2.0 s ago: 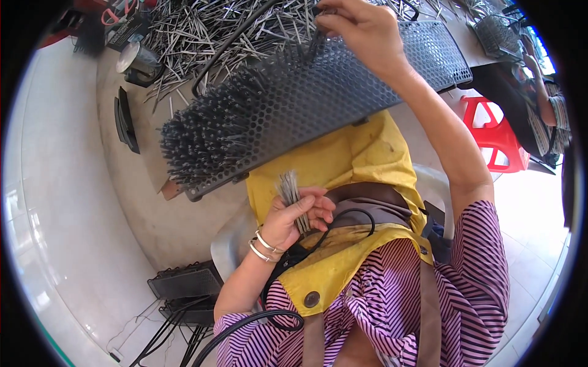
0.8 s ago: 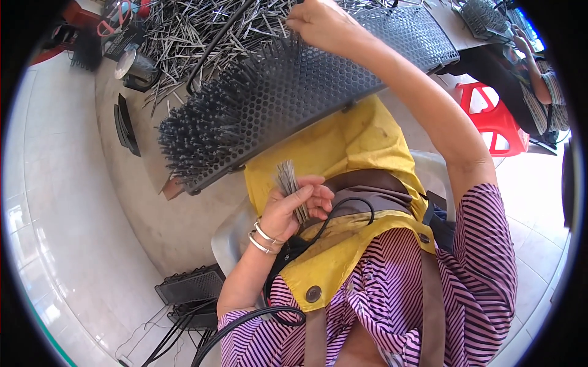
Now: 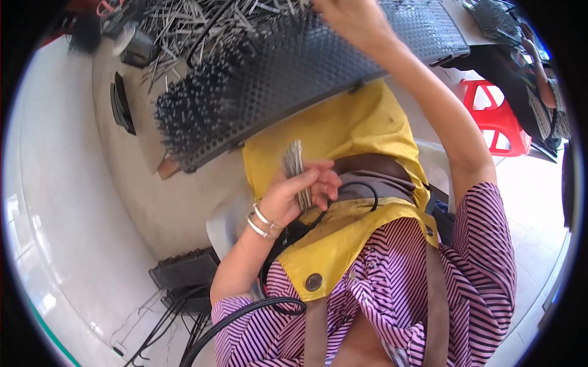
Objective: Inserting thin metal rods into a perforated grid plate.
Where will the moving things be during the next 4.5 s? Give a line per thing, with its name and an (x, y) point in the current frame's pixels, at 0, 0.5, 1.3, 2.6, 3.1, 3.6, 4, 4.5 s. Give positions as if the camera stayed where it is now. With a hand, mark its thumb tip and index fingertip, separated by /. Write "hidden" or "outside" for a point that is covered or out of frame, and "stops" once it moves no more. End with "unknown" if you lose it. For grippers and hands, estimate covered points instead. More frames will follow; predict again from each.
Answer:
small bunch of thin metal rods: hidden hidden (355, 47) (302, 24) (302, 23) (308, 18) (297, 22) (274, 22)
left hand: (312, 170)/(329, 163) (315, 169)/(333, 168) (303, 162)/(317, 159) stops
right hand: outside/(330, 3) (302, 157)/(305, 159) (373, 27)/(367, 30) (314, 21)/(311, 12) (311, 16)/(311, 9) (311, 10)/(315, 8) (300, 18)/(305, 15) (267, 15)/(277, 7)

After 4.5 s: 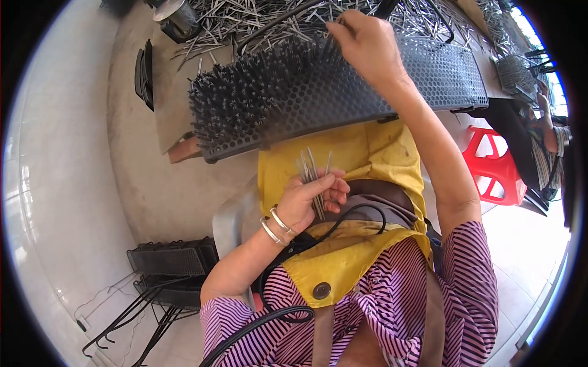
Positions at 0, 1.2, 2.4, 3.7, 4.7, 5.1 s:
bundle of thin metal rods: (313, 183) (317, 188) (318, 193) (321, 192) (339, 195) (338, 193)
left hand: (328, 175)/(340, 174) (331, 173)/(347, 177) (330, 181)/(347, 182) (336, 183)/(351, 181) (348, 195)/(357, 193) (339, 191)/(348, 195)
right hand: (329, 28)/(339, 23) (340, 54)/(351, 49) (401, 40)/(396, 38) (344, 32)/(347, 27) (344, 171)/(342, 175) (354, 163)/(351, 167)

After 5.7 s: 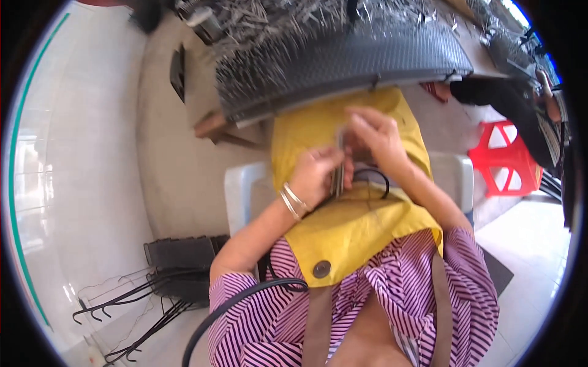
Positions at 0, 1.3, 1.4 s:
bundle of thin metal rods: (338, 163) (306, 164) (306, 164)
left hand: (342, 151)/(349, 155) (306, 153)/(316, 154) (306, 153)/(316, 154)
right hand: (355, 117)/(346, 115) (356, 20)/(352, 20) (354, 17)/(350, 17)

